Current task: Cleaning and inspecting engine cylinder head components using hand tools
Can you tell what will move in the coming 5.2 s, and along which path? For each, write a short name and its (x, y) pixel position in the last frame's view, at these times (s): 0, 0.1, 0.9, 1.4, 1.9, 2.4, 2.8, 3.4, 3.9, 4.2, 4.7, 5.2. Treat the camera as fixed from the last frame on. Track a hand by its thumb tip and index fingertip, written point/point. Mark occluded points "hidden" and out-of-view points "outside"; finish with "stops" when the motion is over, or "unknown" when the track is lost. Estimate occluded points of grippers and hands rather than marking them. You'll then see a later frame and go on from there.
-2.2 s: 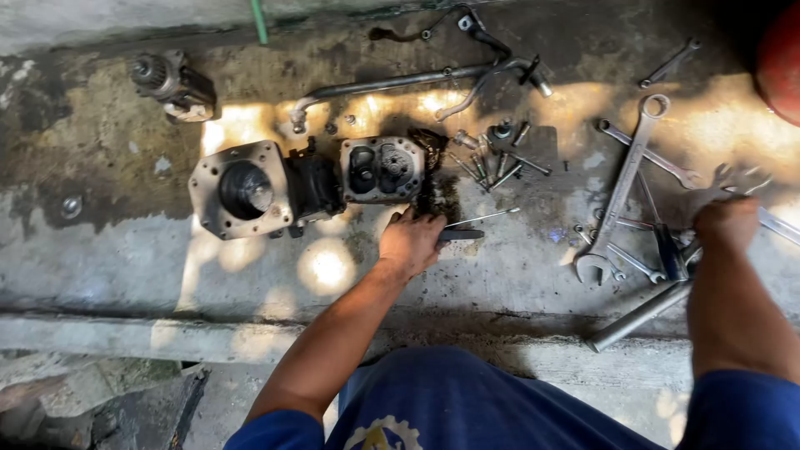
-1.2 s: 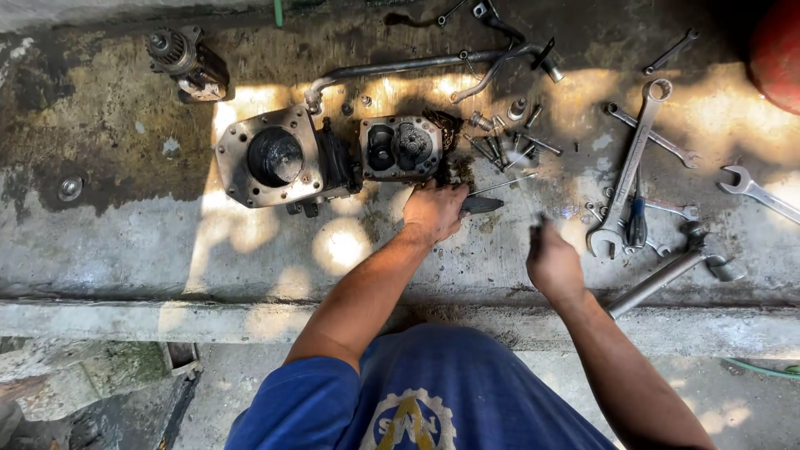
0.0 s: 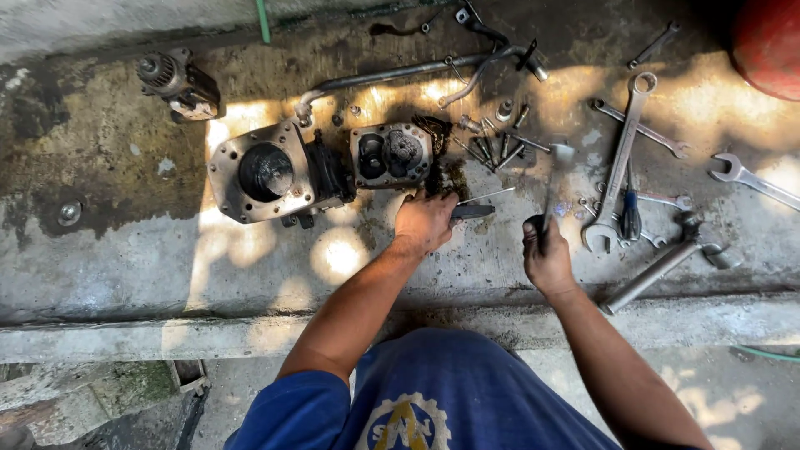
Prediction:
dark greasy cylinder head cover: (460, 210) (461, 212) (459, 227) (458, 228) (460, 225) (465, 227) (462, 228) (462, 221) stops
small silver wrench: (484, 196) (484, 200) (478, 215) (473, 222) (475, 221) (477, 221) (479, 218) (471, 215) (473, 215) (474, 215) (483, 213) (476, 210)
medium silver combination wrench: (550, 204) (516, 205) (525, 183) stops
left hand: (449, 223)/(450, 203) (448, 226)/(450, 207) (443, 236)/(455, 208) (442, 235)/(452, 216) (449, 233)/(456, 219) (448, 232)/(457, 217) (444, 231)/(457, 212) (456, 229)/(457, 204) (461, 225)/(457, 206) (464, 227)/(465, 207) (456, 228)/(461, 204) (452, 220)/(459, 196)
right hand: (526, 224)/(529, 227) (509, 230)/(512, 228) (492, 222)/(483, 214) (497, 237)/(499, 247) (491, 222)/(493, 238) (485, 214)/(496, 214) (474, 222)/(477, 222) (494, 223)/(497, 231) (486, 215)/(496, 224) (499, 217)/(506, 230) (483, 209)/(490, 213) (483, 205)/(493, 223)

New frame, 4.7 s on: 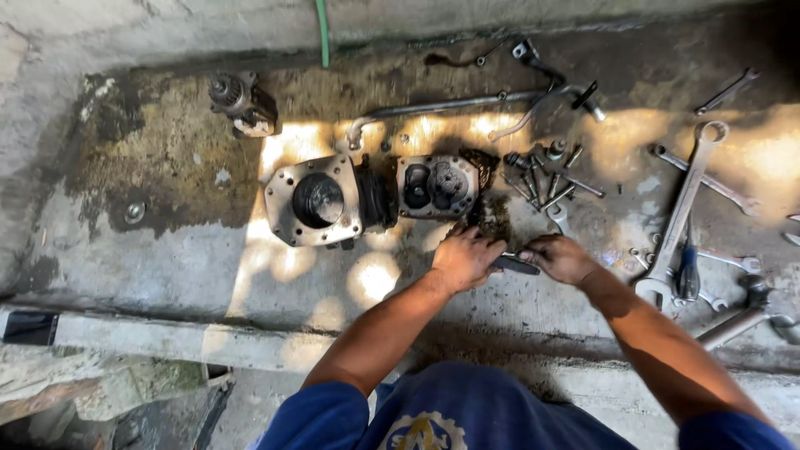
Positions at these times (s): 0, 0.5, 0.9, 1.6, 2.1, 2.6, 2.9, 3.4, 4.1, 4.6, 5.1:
small silver wrench: (520, 256) (514, 253) (519, 250) (516, 253) (513, 254) (521, 252) (520, 252) (520, 251) (515, 252) (525, 252) (531, 243)
left hand: (491, 268)/(499, 244) (488, 260)/(497, 237) (497, 261)/(501, 236) (498, 263)/(503, 248) (493, 263)/(498, 237) (484, 257)/(497, 236) (487, 256)/(500, 240) (487, 261)/(503, 241) (483, 259)/(498, 239) (491, 252)/(505, 241) (489, 248)/(509, 229)
right hand: (521, 253)/(528, 256) (522, 250)/(530, 267) (540, 261)/(547, 262) (532, 258)/(535, 267) (522, 261)/(530, 262) (527, 255)/(535, 270) (521, 264)/(529, 276) (540, 253)/(544, 267) (518, 256)/(524, 256) (520, 259)/(530, 254) (551, 256)/(544, 259)

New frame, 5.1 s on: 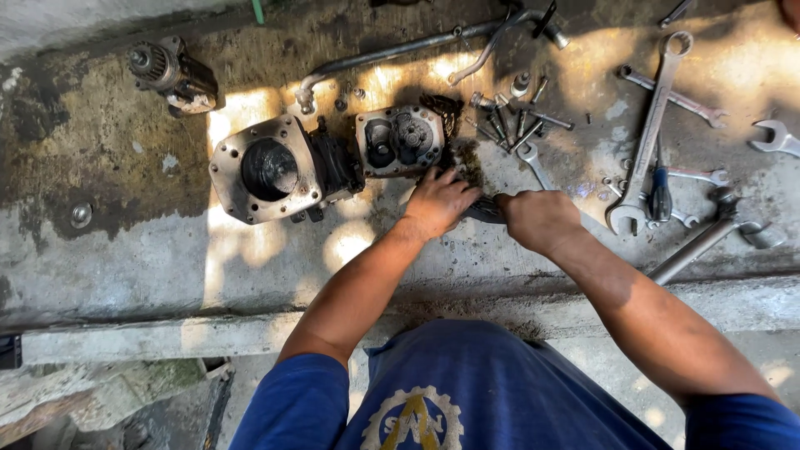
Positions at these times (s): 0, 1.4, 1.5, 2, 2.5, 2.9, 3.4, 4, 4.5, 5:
dark greasy cylinder head cover: (479, 209) (476, 201) (473, 199) (474, 195) (474, 208) (476, 197) (470, 193) (467, 207) (455, 218) (465, 213)
small silver wrench: (496, 202) (494, 193) (493, 194) (491, 197) (489, 201) (492, 190) (491, 196) (490, 204) (497, 219) (513, 199)
left hand: (456, 213)/(473, 190) (465, 210)/(472, 181) (466, 209)/(472, 182) (470, 208)/(467, 197) (459, 209)/(474, 183) (466, 206)/(473, 178) (466, 200)/(469, 178) (441, 210)/(464, 181) (433, 216)/(433, 213) (457, 219)/(472, 209)
right hand: (518, 214)/(512, 217) (509, 201)/(514, 205) (508, 203)/(511, 210) (501, 195)/(505, 208) (494, 202)/(501, 203) (506, 197)/(509, 198) (504, 187)/(508, 201) (486, 198)/(499, 207) (496, 226)/(510, 220) (507, 209)/(501, 219)

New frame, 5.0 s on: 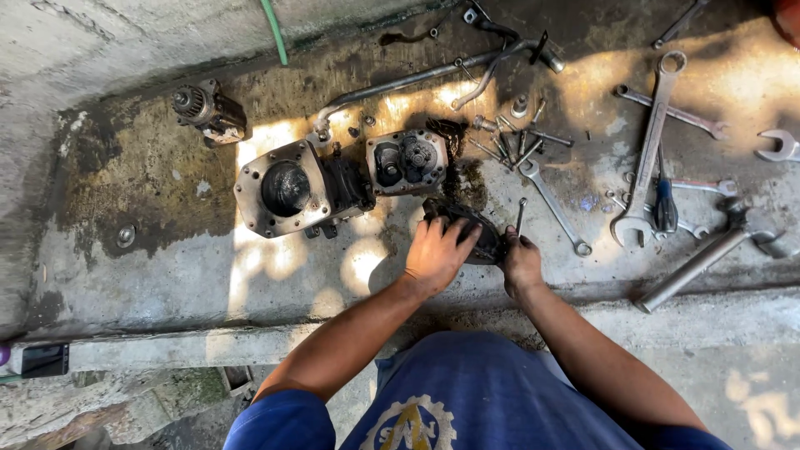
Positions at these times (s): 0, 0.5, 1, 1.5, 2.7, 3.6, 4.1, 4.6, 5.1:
dark greasy cylinder head cover: (472, 234) (477, 239) (483, 242) (483, 240) (446, 236) (501, 243) (499, 239) (496, 244) (495, 255)
small silver wrench: (520, 222) (510, 214) (502, 234) hidden (479, 240) (516, 236) (512, 236) (508, 236) (503, 246)
left hand: (464, 238)/(478, 228) (471, 258)/(483, 243) (468, 252)/(472, 234) (464, 251)/(472, 235) (436, 257)/(450, 233) (492, 256)/(493, 224) (491, 251)/(492, 236) (483, 255)/(490, 239) (483, 259)/(498, 234)
right hand: (514, 231)/(509, 242) (499, 219)/(498, 225) (521, 243)/(516, 245) (511, 244)/(518, 258) (480, 244)/(483, 235) (538, 241)/(544, 247) (522, 241)/(539, 249) (524, 235)/(535, 241) (512, 235)/(522, 240)

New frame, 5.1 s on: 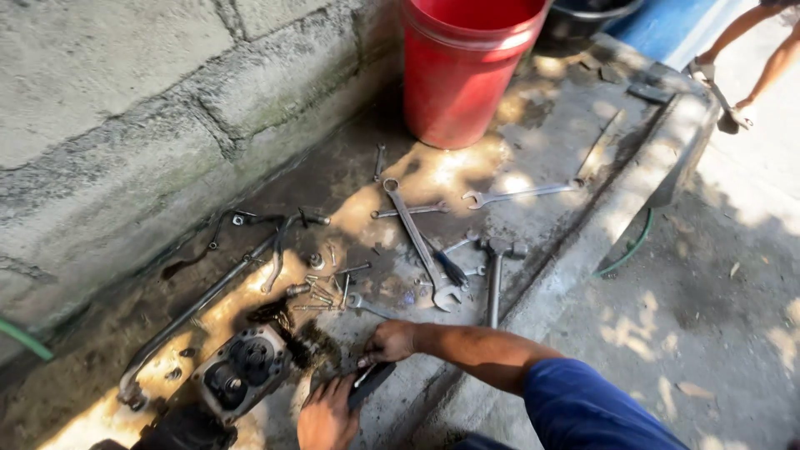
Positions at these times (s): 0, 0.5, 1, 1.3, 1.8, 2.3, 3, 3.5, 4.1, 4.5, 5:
dark greasy cylinder head cover: (364, 387) (368, 377) (364, 376) (361, 375) (363, 367) (360, 386) (364, 383) (365, 379) (369, 383) (363, 377) (360, 376)
small silver wrench: (365, 374) (374, 363) hidden hidden hidden (380, 379) (370, 364) (373, 367) (375, 371) (372, 354) (373, 361)
left hand: (357, 400)/(353, 368) (366, 391)/(355, 357) (361, 393)/(349, 381) (364, 388)/(354, 370) (363, 387)/(355, 371) (362, 415)/(360, 385) (356, 406)/(353, 367) (356, 400)/(356, 372) (361, 404)/(355, 381) (353, 404)/(356, 363) (342, 396)/(346, 368)
right hand: (364, 360)/(375, 356) (382, 365)/(399, 357) (370, 365)/(387, 362) (381, 357)/(394, 354) (374, 348)/(387, 353) (374, 364)/(374, 362) (378, 366)/(382, 363) (388, 373)/(397, 370) (381, 363)/(383, 360) (369, 351)/(381, 359) (388, 357)/(399, 357)

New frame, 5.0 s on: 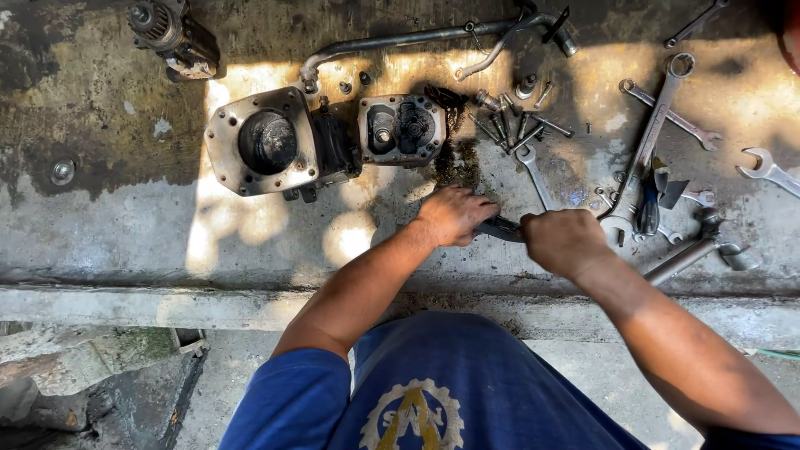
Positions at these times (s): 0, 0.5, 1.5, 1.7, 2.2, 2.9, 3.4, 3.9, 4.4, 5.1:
small silver wrench: (516, 228) (516, 224) (512, 219) (510, 220) (505, 222) (498, 225) (501, 211) (502, 215) (503, 219) (501, 210)
right hand: (533, 237)/(541, 246) (523, 219)/(537, 232) (533, 225)/(540, 234) (523, 222)/(525, 235) (509, 223)/(521, 237) (503, 228)/(500, 219) (528, 216)/(527, 225) (508, 223)/(505, 222) (510, 206)/(507, 216) (523, 219)/(528, 230)

